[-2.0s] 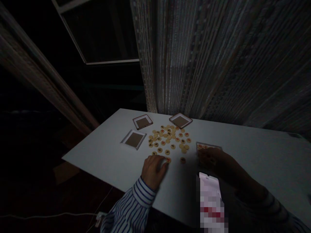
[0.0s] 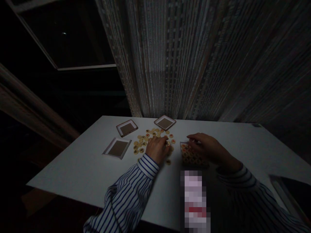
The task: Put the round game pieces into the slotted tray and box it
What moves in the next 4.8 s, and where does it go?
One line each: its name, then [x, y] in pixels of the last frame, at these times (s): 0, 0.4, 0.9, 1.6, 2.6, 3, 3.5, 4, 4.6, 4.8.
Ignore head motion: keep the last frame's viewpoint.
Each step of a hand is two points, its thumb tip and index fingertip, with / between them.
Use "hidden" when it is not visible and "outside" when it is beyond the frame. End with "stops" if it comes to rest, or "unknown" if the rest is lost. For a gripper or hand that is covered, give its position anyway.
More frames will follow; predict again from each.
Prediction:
round wooden game piece: [167, 142] [181, 141] [197, 136] [200, 135] stops
left hand: [168, 147]/[168, 140] [181, 145]/[180, 138] [198, 139]/[196, 131] [199, 139]/[199, 129] [198, 138]/[198, 129] [201, 137]/[200, 133] stops
right hand: [190, 142]/[186, 139] [205, 131]/[200, 127] [214, 131]/[210, 131] [204, 134]/[203, 137] [204, 134]/[202, 135] [204, 133]/[202, 134] [205, 134]/[202, 134] [205, 134]/[202, 135] [204, 140]/[198, 134] [203, 141]/[197, 135]

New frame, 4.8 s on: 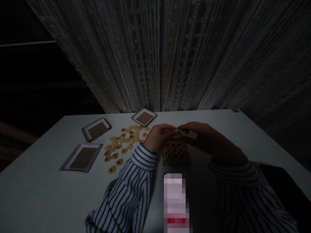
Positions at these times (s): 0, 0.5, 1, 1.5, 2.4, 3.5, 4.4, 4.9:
round wooden game piece: [178, 132] [178, 133] [184, 139] hidden hidden hidden hidden hidden
left hand: [178, 133]/[177, 131] [177, 135]/[177, 132] [168, 133]/[169, 131] [165, 136]/[164, 135] [163, 137]/[162, 135] stops
right hand: [182, 139]/[175, 132] [182, 139]/[178, 135] [185, 142]/[183, 140] [185, 144]/[183, 143] [185, 146]/[182, 144] [185, 145]/[181, 144] [184, 145]/[181, 144] [183, 146]/[181, 146]

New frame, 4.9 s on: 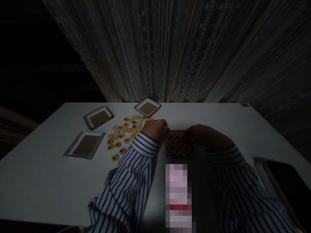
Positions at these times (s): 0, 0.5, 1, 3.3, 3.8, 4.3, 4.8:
left hand: [168, 128]/[166, 127] [167, 128]/[165, 126] [168, 127]/[166, 126] [162, 147]/[164, 144] stops
right hand: [188, 138]/[185, 138] [188, 138]/[186, 139] [194, 132]/[192, 131] unknown

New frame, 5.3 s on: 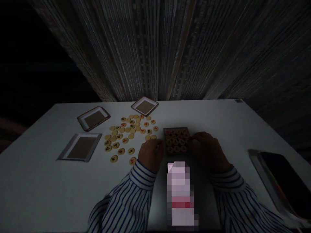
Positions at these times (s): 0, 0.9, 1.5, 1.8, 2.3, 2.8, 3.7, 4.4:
left hand: [160, 145]/[162, 142] [166, 153]/[167, 143] stops
right hand: [190, 142]/[189, 140] [194, 142]/[191, 138] [193, 143]/[190, 140] [193, 143]/[190, 140] [194, 142]/[191, 138] [191, 137]/[187, 133] [192, 137]/[187, 134] [190, 142]/[190, 141]

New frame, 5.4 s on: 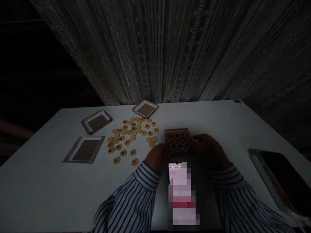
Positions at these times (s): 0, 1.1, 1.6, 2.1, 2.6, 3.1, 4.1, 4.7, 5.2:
left hand: [167, 154]/[170, 144] [167, 154]/[169, 143] [167, 155]/[168, 143] [167, 155]/[168, 143] [167, 155]/[167, 143] [166, 155]/[168, 144] [166, 151]/[167, 147] [159, 175]/[161, 171] [154, 175]/[156, 171]
right hand: [192, 142]/[192, 139] [194, 143]/[191, 139] [196, 143]/[193, 140] [195, 148]/[191, 146] [195, 148]/[191, 147] [196, 145]/[192, 142] [199, 142]/[193, 140] [199, 139]/[194, 139] [204, 159]/[198, 154]

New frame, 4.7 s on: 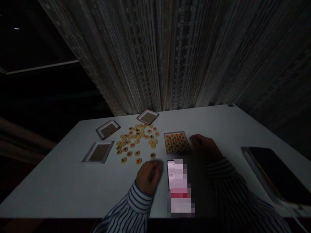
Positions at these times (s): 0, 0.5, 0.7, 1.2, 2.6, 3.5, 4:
left hand: [158, 168]/[160, 166] [155, 170]/[157, 167] [154, 170]/[157, 167] [154, 174]/[157, 172] [141, 177]/[144, 177] [120, 168]/[122, 165] [118, 155]/[118, 151]
right hand: [193, 139]/[190, 140] [195, 154]/[191, 151] [193, 158]/[190, 156] [192, 159]/[190, 155] [173, 150]/[173, 147] [152, 149]/[152, 149] [135, 150]/[136, 150]

